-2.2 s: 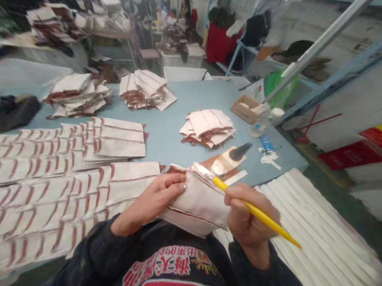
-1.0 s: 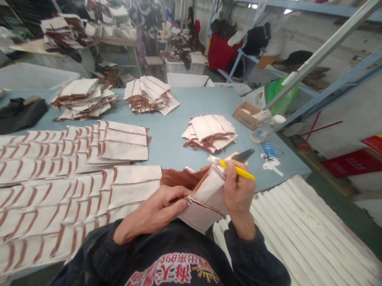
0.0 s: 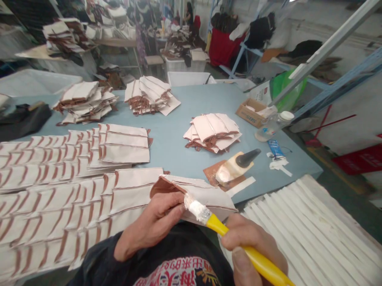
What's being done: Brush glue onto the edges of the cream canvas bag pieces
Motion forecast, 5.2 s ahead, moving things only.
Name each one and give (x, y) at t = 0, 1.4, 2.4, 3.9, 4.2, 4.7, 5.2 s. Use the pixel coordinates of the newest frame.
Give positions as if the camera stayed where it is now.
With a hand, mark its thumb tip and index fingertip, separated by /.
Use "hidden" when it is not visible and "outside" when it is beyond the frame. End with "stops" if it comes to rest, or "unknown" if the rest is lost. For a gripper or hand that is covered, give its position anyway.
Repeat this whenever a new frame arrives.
yellow-handled glue brush: (239, 244) (268, 209) (256, 214) (263, 242) (245, 253) (260, 225) (236, 178)
cream canvas bag piece with brown lining: (194, 200) (204, 212) (203, 223) (188, 187) (189, 190) (191, 188) (199, 201)
left hand: (185, 205)/(192, 211) (196, 195)/(196, 205) (196, 209)/(205, 204) (180, 209)/(186, 218) (182, 207)/(187, 216) (183, 205)/(186, 214) (183, 177)/(192, 189)
right hand: (234, 242)/(223, 247) (273, 199)/(255, 207) (250, 207)/(235, 208) (259, 240)/(245, 239) (240, 252)/(228, 259) (267, 225)/(248, 232) (228, 171)/(223, 171)

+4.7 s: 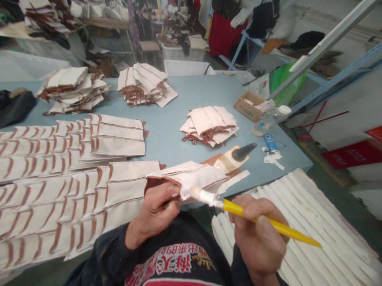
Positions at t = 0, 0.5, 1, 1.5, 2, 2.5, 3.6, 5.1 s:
yellow-handled glue brush: (254, 217) (231, 171) (227, 160) (248, 223) (241, 226) (224, 226) (240, 186) (227, 199)
cream canvas bag piece with brown lining: (186, 181) (193, 194) (193, 190) (180, 192) (185, 181) (183, 177) (192, 193) (189, 205)
left hand: (178, 199)/(180, 207) (177, 171)/(187, 183) (179, 205)/(177, 216) (171, 201)/(172, 217) (175, 195)/(173, 211) (175, 191)/(175, 207) (184, 190)/(184, 194) (185, 199)/(184, 201)
right hand: (260, 217)/(242, 224) (223, 165)/(218, 164) (224, 154)/(220, 156) (237, 216)/(225, 221) (228, 220)/(220, 228) (215, 214)/(211, 225) (232, 176)/(220, 181) (222, 195)/(210, 194)

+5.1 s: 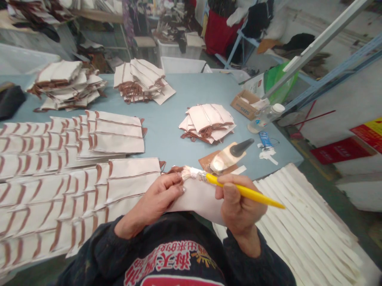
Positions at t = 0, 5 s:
yellow-handled glue brush: (233, 187) (279, 192)
cream canvas bag piece with brown lining: (209, 118) (192, 149)
left hand: (191, 190)/(189, 193) (214, 117)/(199, 125)
right hand: (228, 183)/(216, 184) (261, 191)/(257, 187)

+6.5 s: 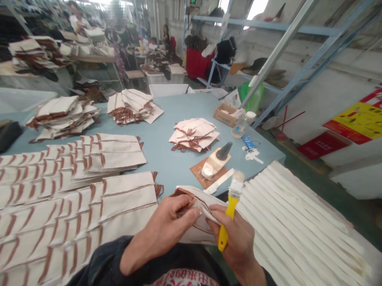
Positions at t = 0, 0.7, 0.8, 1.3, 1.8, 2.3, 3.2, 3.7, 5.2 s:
yellow-handled glue brush: (230, 211) (234, 201) (233, 194) (224, 176) (214, 172) (217, 177) (223, 181) (223, 182) (219, 191)
cream canvas bag piece with brown lining: (196, 214) (190, 206) (187, 205) (186, 198) (183, 199) (188, 206) stops
left hand: (201, 211)/(188, 225) (177, 208)/(178, 217) (177, 206)/(178, 213) (180, 205)/(179, 215) (182, 210)/(184, 220) (186, 221)/(184, 235) (189, 216)/(188, 233) (187, 212)/(189, 226) (182, 226)/(185, 224)
right hand: (210, 218)/(209, 215) (236, 206)/(227, 193) (236, 197)/(228, 189) (224, 172)/(220, 177) (210, 169)/(212, 172) (214, 174)/(215, 176) (223, 178)/(221, 179) (226, 178)/(220, 180) (217, 193)/(210, 187)

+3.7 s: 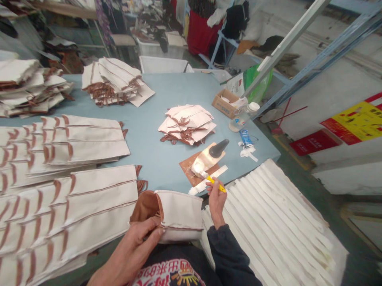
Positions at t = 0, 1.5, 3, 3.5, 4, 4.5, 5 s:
yellow-handled glue brush: (213, 181) (204, 216) (215, 252) (216, 255) (220, 248) (214, 235) (210, 237)
cream canvas bag piece with brown lining: (169, 216) (164, 232) (164, 214) (165, 207) (167, 208) (169, 210) (169, 213)
left hand: (164, 227)/(166, 242) (150, 260)/(156, 256) (150, 241)/(159, 253) (153, 234)/(166, 240) (156, 234)/(170, 239) (157, 236)/(174, 241) (155, 230)/(161, 250)
right hand: (216, 179)/(210, 179) (200, 219)/(193, 207) (216, 240)/(200, 256) (216, 233)/(201, 254) (222, 230)/(205, 248) (226, 216)/(212, 232) (221, 218)/(209, 233)

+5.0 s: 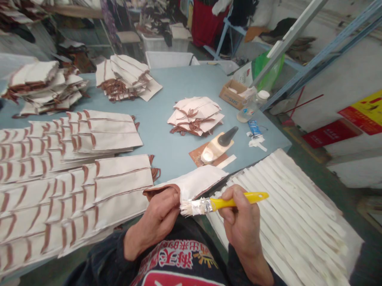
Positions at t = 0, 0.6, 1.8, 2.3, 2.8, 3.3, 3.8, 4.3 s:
yellow-handled glue brush: (224, 203) (259, 206) (248, 215) (252, 187) (241, 173) (279, 238) (261, 242) (270, 206)
cream canvas bag piece with brown lining: (187, 186) (201, 207) (199, 229) (200, 207) (190, 203) (184, 192) (188, 188) (191, 193)
left hand: (175, 199)/(182, 214) (192, 194)/(186, 195) (195, 215)/(189, 212) (184, 195)/(191, 203) (181, 216)/(177, 231) (175, 210)/(185, 226) (180, 205)/(189, 216) (192, 193)/(184, 205)
right hand: (234, 186)/(223, 202) (272, 193)/(249, 204) (255, 225)/(231, 215) (244, 180)/(232, 173) (238, 168)/(227, 166) (266, 218)/(243, 229) (255, 221)/(234, 229) (279, 194)/(255, 205)

